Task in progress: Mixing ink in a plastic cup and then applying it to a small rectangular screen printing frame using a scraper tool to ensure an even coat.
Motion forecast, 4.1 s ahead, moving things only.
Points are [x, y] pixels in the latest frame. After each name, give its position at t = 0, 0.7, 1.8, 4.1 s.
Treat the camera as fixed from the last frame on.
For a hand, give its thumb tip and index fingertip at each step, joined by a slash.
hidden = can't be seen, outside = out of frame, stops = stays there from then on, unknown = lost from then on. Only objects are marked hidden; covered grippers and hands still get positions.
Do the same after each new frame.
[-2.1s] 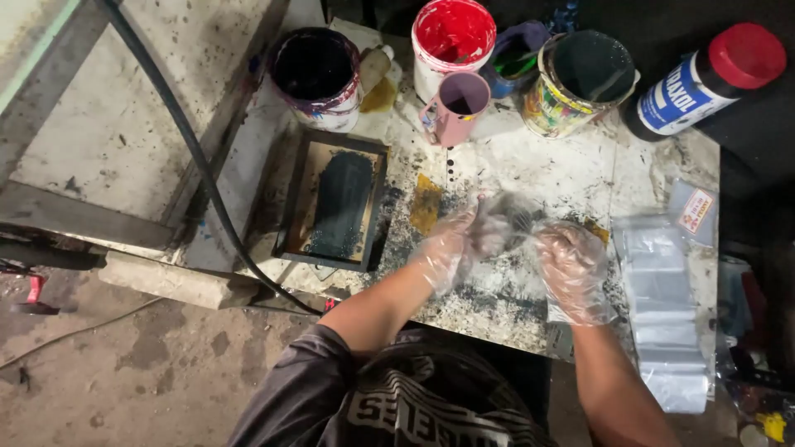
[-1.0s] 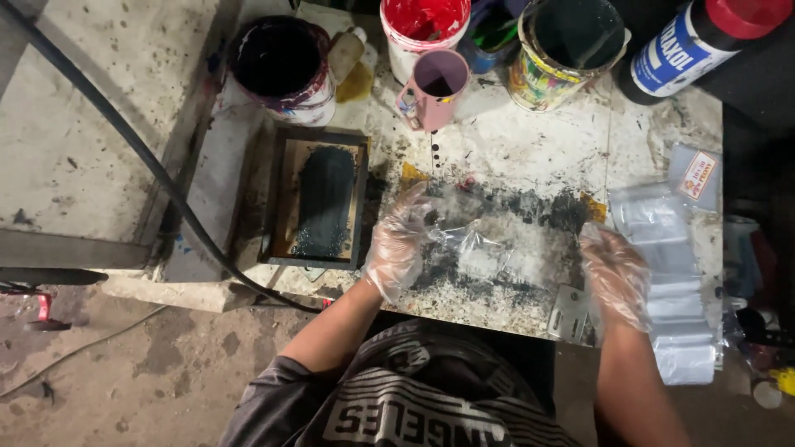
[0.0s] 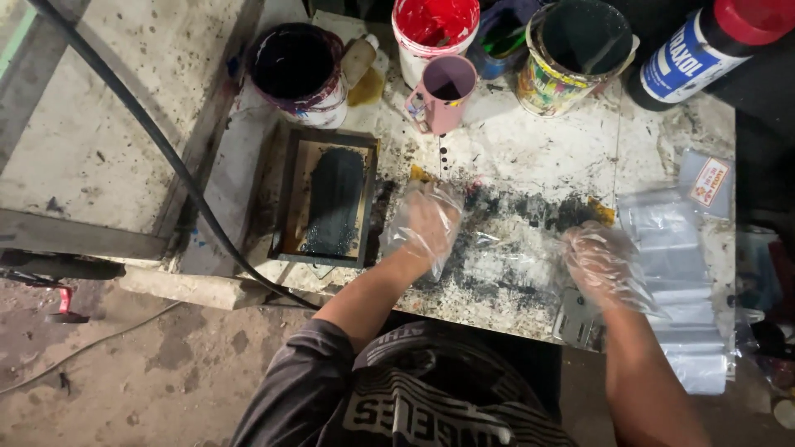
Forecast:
left hand: [418, 224]/[426, 196] [456, 197]/[488, 199] [414, 206]/[409, 198] [399, 198]/[432, 194]
right hand: [608, 244]/[607, 249] [582, 238]/[593, 211] [641, 261]/[622, 230] [562, 240]/[562, 218]

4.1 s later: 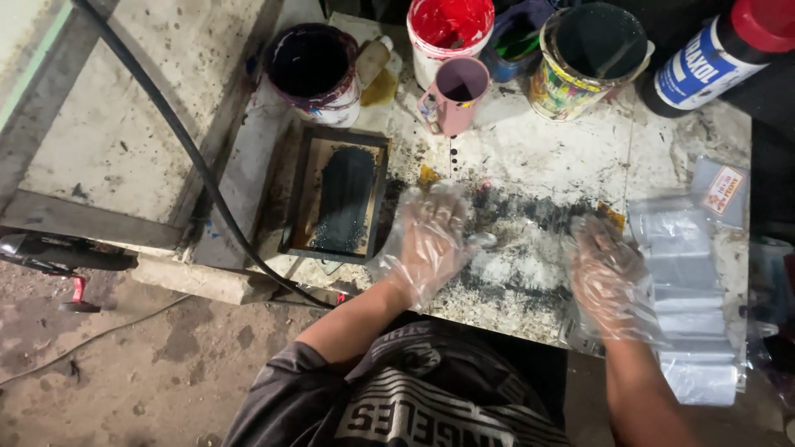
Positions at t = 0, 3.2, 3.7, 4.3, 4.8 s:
colorful bucket of dark ink: [588, 61] [614, 52] [593, 74] [584, 111] [587, 109]
ink-coated stirring stick: [617, 57] [598, 115] [590, 128] [582, 156] [601, 142]
left hand: [414, 194]/[446, 190] [499, 148]/[517, 89] [507, 127]/[524, 94] [511, 134]/[524, 125] [507, 132]/[495, 148]
right hand: [574, 240]/[575, 219] [618, 129]/[620, 137] [593, 145]/[598, 148] [594, 163]/[591, 164] [620, 148]/[626, 163]

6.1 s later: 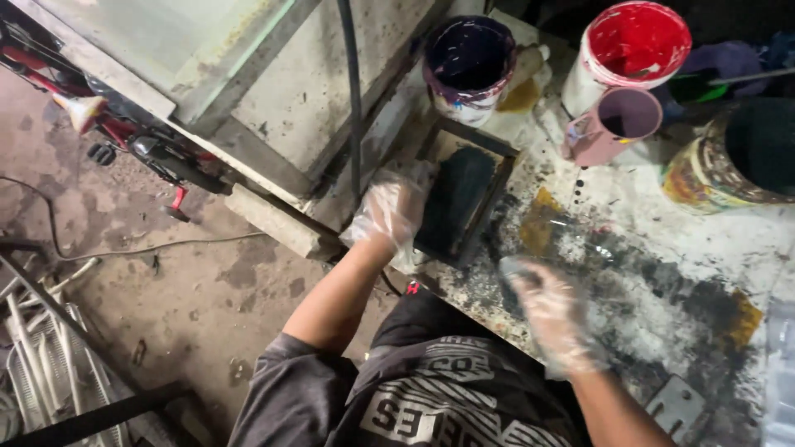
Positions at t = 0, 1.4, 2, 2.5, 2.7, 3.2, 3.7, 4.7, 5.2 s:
left hand: [424, 187]/[415, 182] [400, 176]/[411, 171] [423, 163]/[407, 166] [421, 166]/[422, 166] [424, 197]/[437, 163] [500, 201]/[475, 163] [487, 218]/[466, 159] [398, 187]/[396, 182] [417, 189]/[403, 200]
right hand: [525, 280]/[534, 266] [458, 321]/[455, 295] [492, 327]/[485, 306] [483, 306]/[483, 297] [478, 301]/[478, 290] [466, 244]/[469, 237] [460, 229]/[464, 246] [480, 269]/[492, 259] [481, 287]/[484, 290]

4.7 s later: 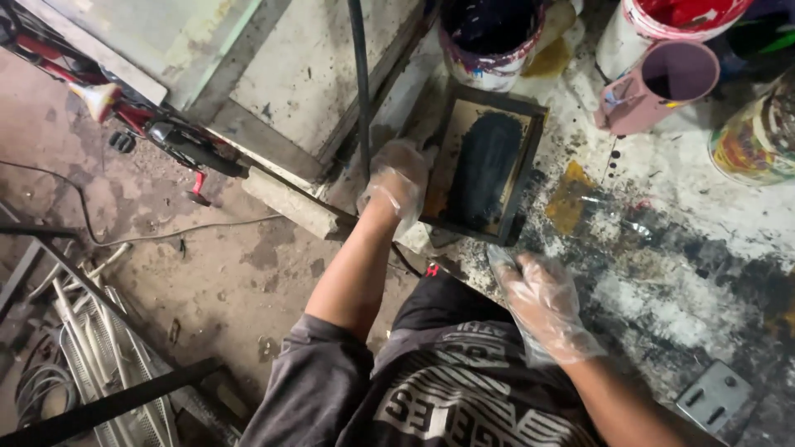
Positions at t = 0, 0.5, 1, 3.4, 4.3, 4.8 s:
small screen printing frame: [484, 165] [486, 166] [549, 192] [708, 266] [712, 268] [752, 280]
slotted metal scraper plate: [713, 396] [713, 396] [713, 396] [713, 396] [713, 396] [760, 415]
left hand: [415, 170]/[412, 165] [436, 172]/[420, 184] [495, 193]/[484, 194] [612, 254]/[603, 248] [648, 251]/[632, 247] [660, 278]/[663, 274]
right hand: [504, 257]/[517, 248] [505, 277]/[509, 279] [561, 326]/[559, 308] outside [705, 409]/[782, 358] outside/[782, 400]

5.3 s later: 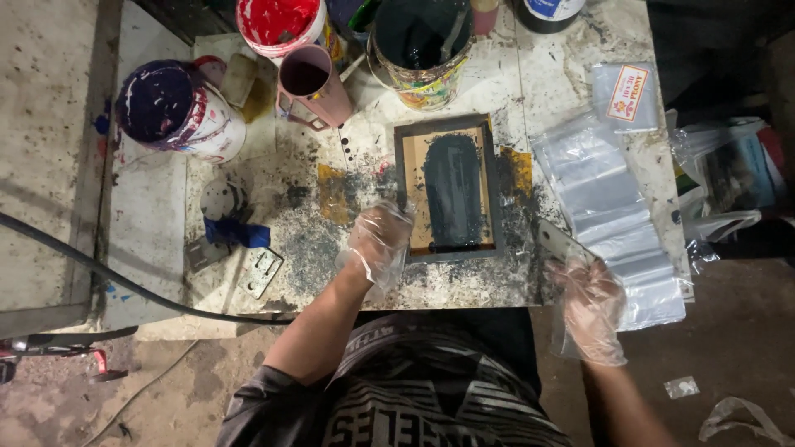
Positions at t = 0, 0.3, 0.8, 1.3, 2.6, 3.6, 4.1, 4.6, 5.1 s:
slotted metal scraper plate: [563, 246] [562, 247] [559, 249] [559, 248] [508, 255] [505, 263] [491, 251] [497, 245] [487, 248]
left hand: [390, 209]/[387, 220] [392, 203]/[384, 220] [391, 214]/[390, 215] [394, 206]/[374, 214] [299, 233]/[295, 207] [340, 226]/[335, 215] [336, 237]/[332, 217] [336, 245]/[335, 214] [328, 236]/[327, 212]
right hand: [579, 282]/[583, 277] [579, 284]/[579, 264] [566, 273]/[568, 264] [571, 277]/[569, 259] [530, 269]/[519, 248] [505, 247]/[519, 251] [489, 248]/[497, 229] [517, 250]/[505, 220] [485, 239]/[495, 219]

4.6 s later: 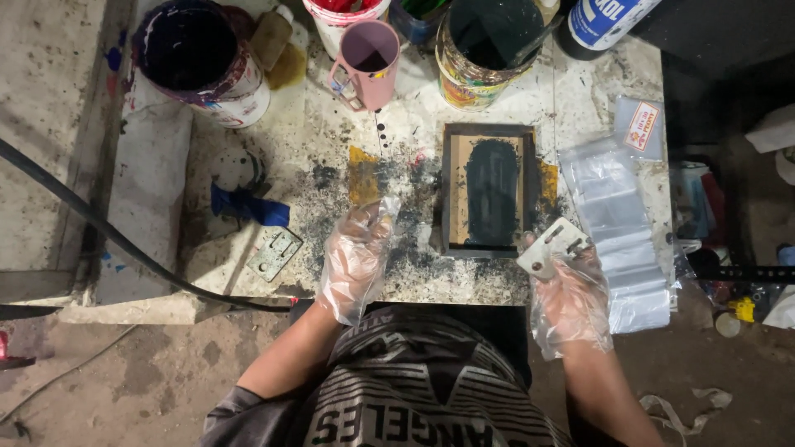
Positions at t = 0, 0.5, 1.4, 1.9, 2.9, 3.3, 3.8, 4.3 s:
slotted metal scraper plate: [553, 248] [551, 250] [515, 254] [534, 260] [523, 251] stops
left hand: [377, 234]/[377, 202] [381, 223]/[378, 199] [388, 217]/[383, 211] [384, 227]/[379, 215] [369, 235]/[371, 207] [383, 225]/[366, 196] [346, 96]/[305, 76] [337, 39]/[321, 56]
right hand: [574, 255]/[562, 226] [551, 242]/[560, 224] [532, 261]/[539, 261] [539, 262]/[551, 251] [576, 316]/[559, 261] [564, 287]/[573, 269] [565, 183]/[583, 163] [540, 40]/[549, 61]

